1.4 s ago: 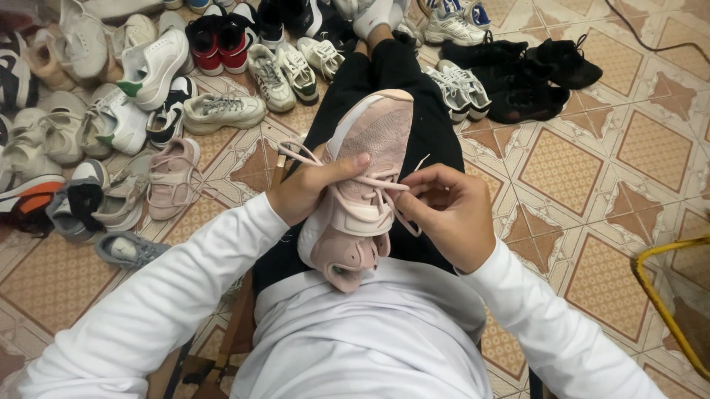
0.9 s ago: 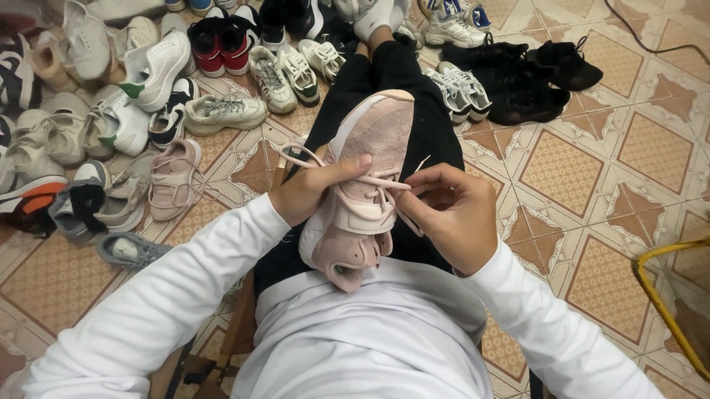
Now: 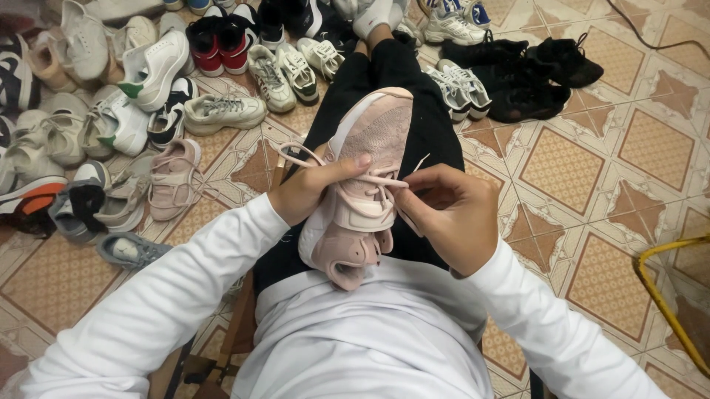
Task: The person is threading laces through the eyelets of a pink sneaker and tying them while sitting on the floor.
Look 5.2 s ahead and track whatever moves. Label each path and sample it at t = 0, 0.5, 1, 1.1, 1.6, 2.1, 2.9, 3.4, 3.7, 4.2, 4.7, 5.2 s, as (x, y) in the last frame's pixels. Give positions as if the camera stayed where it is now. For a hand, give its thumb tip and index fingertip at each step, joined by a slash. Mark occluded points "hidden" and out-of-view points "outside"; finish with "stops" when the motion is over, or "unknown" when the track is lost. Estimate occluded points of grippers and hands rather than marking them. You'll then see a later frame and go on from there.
pink shoelace: (379, 182) (382, 183) (384, 186) (386, 187) (389, 199) (390, 200) (386, 194) (386, 198) stops
left hand: (368, 160)/(379, 143) (370, 162)/(379, 144) (369, 165)/(382, 147) (372, 165)/(382, 145) (381, 181)/(391, 141) (377, 183)/(392, 142) (379, 191)/(390, 136) (379, 220)/(392, 136) (379, 217)/(394, 144) (378, 219)/(395, 156) (377, 215)/(392, 145) (378, 213)/(392, 150)
right hand: (394, 192)/(403, 185) (395, 192)/(400, 181) (398, 192)/(405, 178) (402, 192)/(412, 175) (404, 202)/(411, 196) (407, 200)/(430, 192) (411, 206)/(409, 195) (407, 199)/(414, 186) (402, 200)/(411, 190) (404, 206)/(417, 183) (400, 208)/(407, 186) (402, 207)/(402, 198)

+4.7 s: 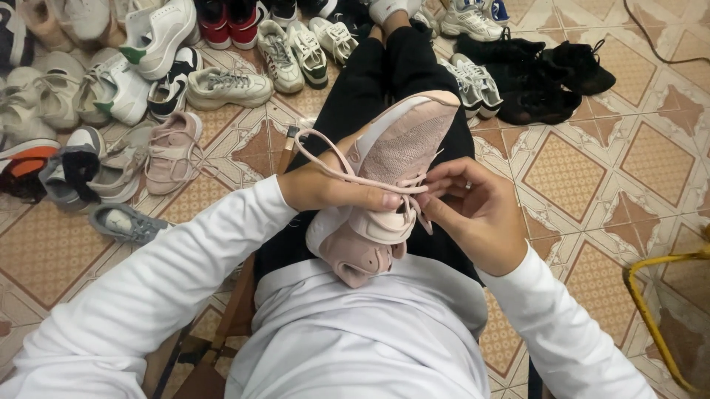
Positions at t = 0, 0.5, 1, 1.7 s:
pink sneaker: (379, 188) (380, 186) (378, 186) (396, 200)
pink shoelace: (402, 191) (403, 192) (401, 192) (415, 210)
left hand: (396, 207)/(417, 136) (398, 206)/(416, 141) (393, 202)/(413, 142) (421, 224)/(416, 137)
right hand: (416, 202)/(424, 179) (418, 201)/(419, 192) (413, 200)/(421, 190) (427, 217)/(441, 186)

